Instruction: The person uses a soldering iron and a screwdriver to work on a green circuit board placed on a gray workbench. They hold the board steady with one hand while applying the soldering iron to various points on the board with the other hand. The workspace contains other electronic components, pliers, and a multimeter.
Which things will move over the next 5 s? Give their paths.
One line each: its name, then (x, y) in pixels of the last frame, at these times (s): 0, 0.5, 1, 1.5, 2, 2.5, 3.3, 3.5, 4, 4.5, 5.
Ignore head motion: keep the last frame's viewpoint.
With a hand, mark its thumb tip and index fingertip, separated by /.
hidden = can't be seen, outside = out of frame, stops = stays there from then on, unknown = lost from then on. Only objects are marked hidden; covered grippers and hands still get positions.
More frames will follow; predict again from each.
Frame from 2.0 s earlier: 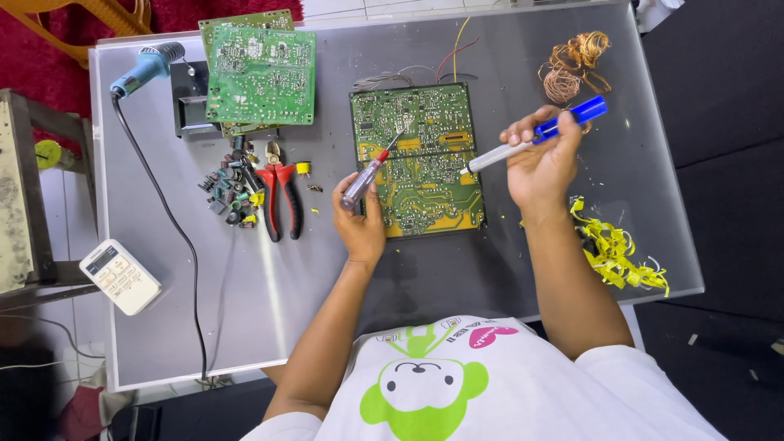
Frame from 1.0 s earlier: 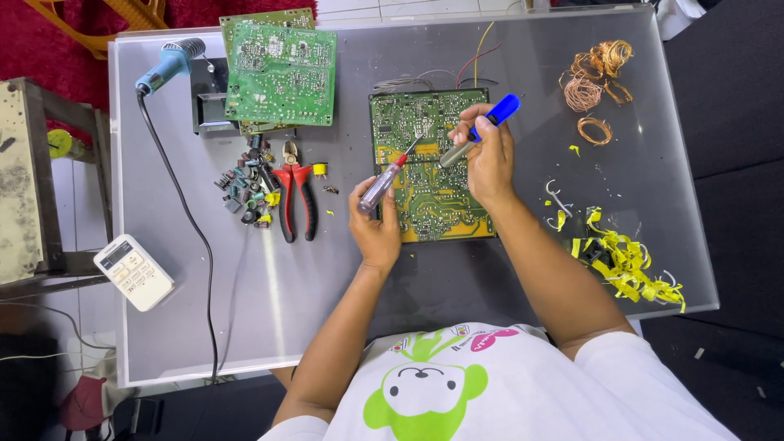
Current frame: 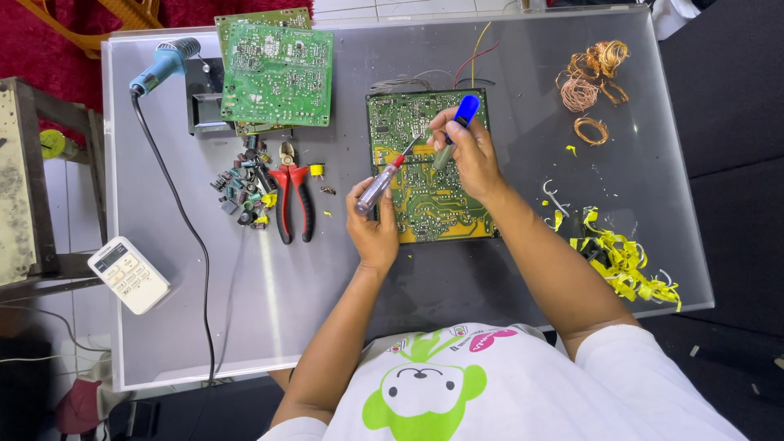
blue and silver desoldering pump: (453, 136) (435, 129) (442, 132) (455, 132) (463, 126) (537, 122) (471, 128) (468, 128) (454, 131) (463, 125) (513, 143)
right hand: (451, 122)/(432, 122) (421, 132)/(413, 126) (428, 135)/(420, 130) (457, 117)/(435, 127) (455, 114)/(451, 105) (611, 98)/(534, 120) (471, 113)/(458, 111) (469, 114)/(456, 112) (437, 128)/(431, 121) (449, 123)/(441, 110) (522, 127)/(511, 121)

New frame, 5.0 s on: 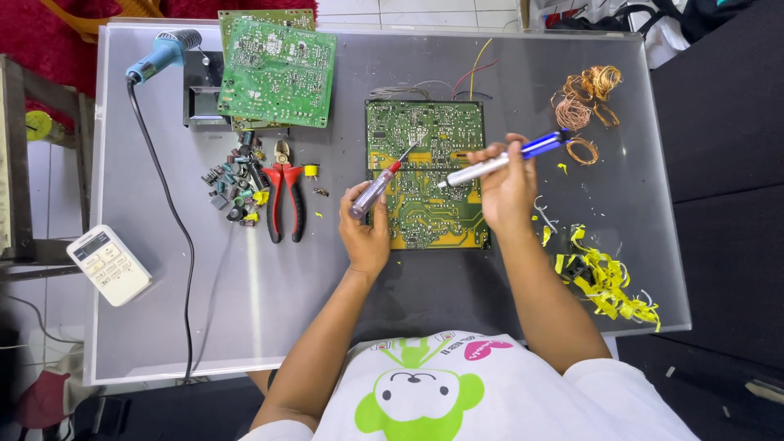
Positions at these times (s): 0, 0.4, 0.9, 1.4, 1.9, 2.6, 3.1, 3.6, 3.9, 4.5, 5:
blue and silver desoldering pump: (507, 158) (576, 156) (536, 137) (542, 122) (462, 125) (440, 126) (435, 121) (500, 125) (493, 122) (460, 127) (448, 129)
right hand: (517, 143)/(507, 137) (671, 148)/(588, 154) (557, 119)/(544, 111) (598, 105)/(556, 99) (478, 102)/(452, 113) (427, 115)/(421, 120) (421, 122)/(424, 104) (571, 108)/(499, 120) (513, 99)/(495, 104) (465, 109)/(450, 107) (440, 117)/(430, 112)

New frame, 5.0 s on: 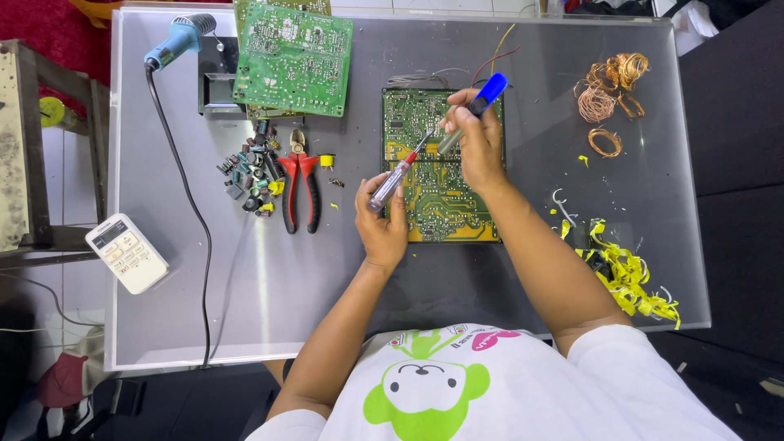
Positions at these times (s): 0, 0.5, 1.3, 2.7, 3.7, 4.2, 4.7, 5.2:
blue and silver desoldering pump: (468, 118) (492, 114) (513, 119) (471, 110) (560, 120) (548, 118) (527, 120) (512, 122)
right hand: (460, 106)/(450, 100) (499, 94)/(497, 84) (520, 96)/(509, 89) (461, 100)/(460, 87) (636, 88)/(558, 116) (560, 97)/(544, 94) (538, 103)/(520, 103) (499, 115)/(499, 108)

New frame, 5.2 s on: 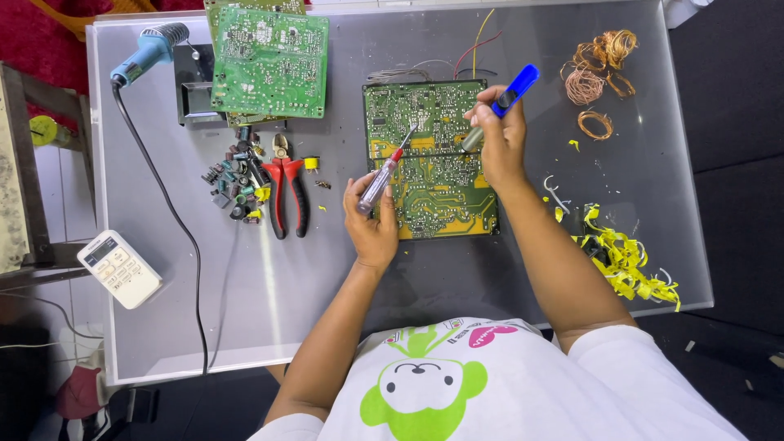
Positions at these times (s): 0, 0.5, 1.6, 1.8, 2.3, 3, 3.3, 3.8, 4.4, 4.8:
blue and silver desoldering pump: (495, 113) (533, 124) (502, 115) (500, 114) (493, 113) (547, 125) (532, 125) (523, 123) (522, 123) (552, 151)
right hand: (481, 106)/(481, 98) (548, 106)/(545, 100) (507, 101)/(497, 103) (504, 101)/(494, 103) (482, 107)/(483, 94) (606, 100)/(547, 121) (539, 111)/(531, 107) (531, 108)/(519, 105) (516, 112)/(524, 98) (568, 132)/(560, 122)

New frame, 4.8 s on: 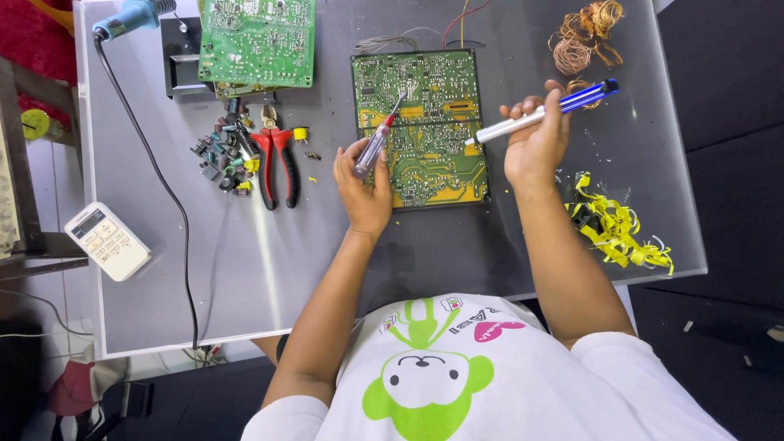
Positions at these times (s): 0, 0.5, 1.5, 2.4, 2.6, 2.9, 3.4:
blue and silver desoldering pump: (541, 114) (554, 142) (504, 132) (479, 113) (494, 110) (512, 101) (518, 95)
clear-handled screwdriver with red collar: (379, 138) (381, 135) (381, 137) (385, 139) (385, 136) (389, 138) (400, 145)
left hand: (382, 156)/(366, 146) (384, 154)/(368, 145) (385, 152)/(367, 145) (390, 157)/(375, 145) (389, 156)/(373, 143) (393, 159)/(377, 146) (405, 166)/(388, 153)
right hand: (557, 92)/(549, 84) (620, 119)/(556, 136) (519, 115)/(498, 115) (467, 106)/(467, 97) (487, 96)/(489, 89) (566, 72)/(512, 85) (579, 49)/(513, 91)

